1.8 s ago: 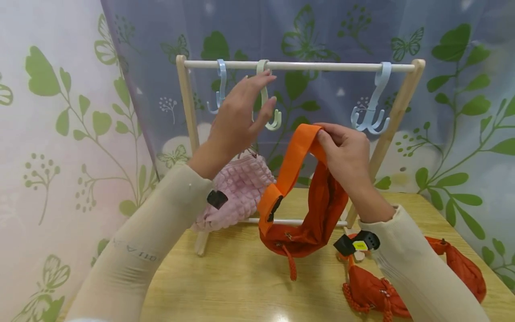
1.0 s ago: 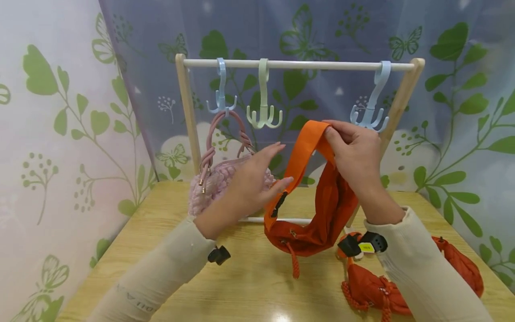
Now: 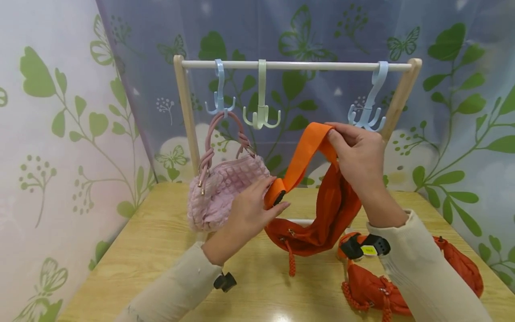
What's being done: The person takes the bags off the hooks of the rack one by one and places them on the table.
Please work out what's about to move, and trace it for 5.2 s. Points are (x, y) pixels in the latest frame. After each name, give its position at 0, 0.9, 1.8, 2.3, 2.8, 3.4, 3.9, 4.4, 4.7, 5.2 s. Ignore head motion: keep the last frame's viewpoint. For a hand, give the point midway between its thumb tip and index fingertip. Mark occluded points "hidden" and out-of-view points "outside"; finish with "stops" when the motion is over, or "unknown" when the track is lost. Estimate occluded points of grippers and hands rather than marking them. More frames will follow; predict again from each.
orange waist bag: (317, 224) (309, 231) (308, 248) (317, 278) (317, 286) (314, 278) (308, 269) (305, 264) (302, 263) (299, 265)
left hand: (282, 190) (272, 180) (272, 188) (281, 209) (281, 219) (275, 207) (274, 204) (274, 208) (271, 213) (272, 214)
right hand: (324, 129) (333, 144) (342, 169) (352, 190) (345, 207) (332, 201) (324, 191) (320, 192) (318, 196) (316, 202)

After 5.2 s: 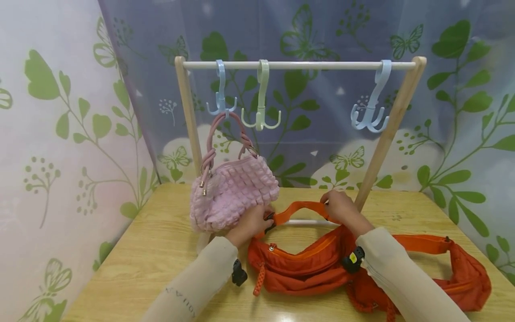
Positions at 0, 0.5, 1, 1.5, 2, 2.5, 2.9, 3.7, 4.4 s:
left hand: (274, 215) (274, 215) (279, 211) (287, 203) (279, 192) (264, 170) (241, 141) (223, 101) (227, 73)
right hand: (319, 203) (314, 208) (309, 208) (298, 198) (288, 184) (277, 170) (268, 162) (260, 147) (248, 138)

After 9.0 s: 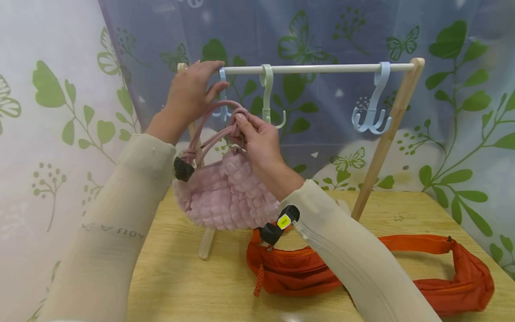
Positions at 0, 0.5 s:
pink quilted handbag: (227, 192) (239, 194)
right hand: (237, 120) (251, 118)

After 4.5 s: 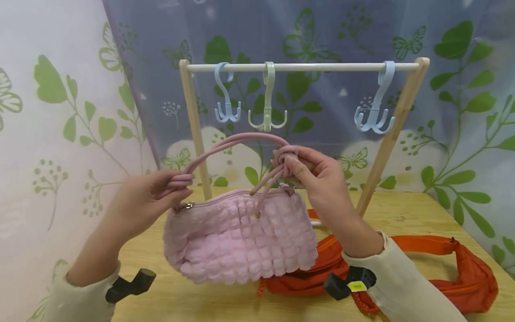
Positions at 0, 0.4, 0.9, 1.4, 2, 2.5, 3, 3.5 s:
pink quilted handbag: (240, 236) (223, 240) (200, 259) (196, 279) (209, 274) (210, 278) (210, 284) (211, 284)
left hand: (192, 188) (177, 183) (150, 189) (156, 210) (182, 209) (192, 217) (196, 225) (198, 232)
right hand: (282, 157) (272, 165) (250, 183) (237, 205) (243, 201) (247, 206) (250, 212) (252, 214)

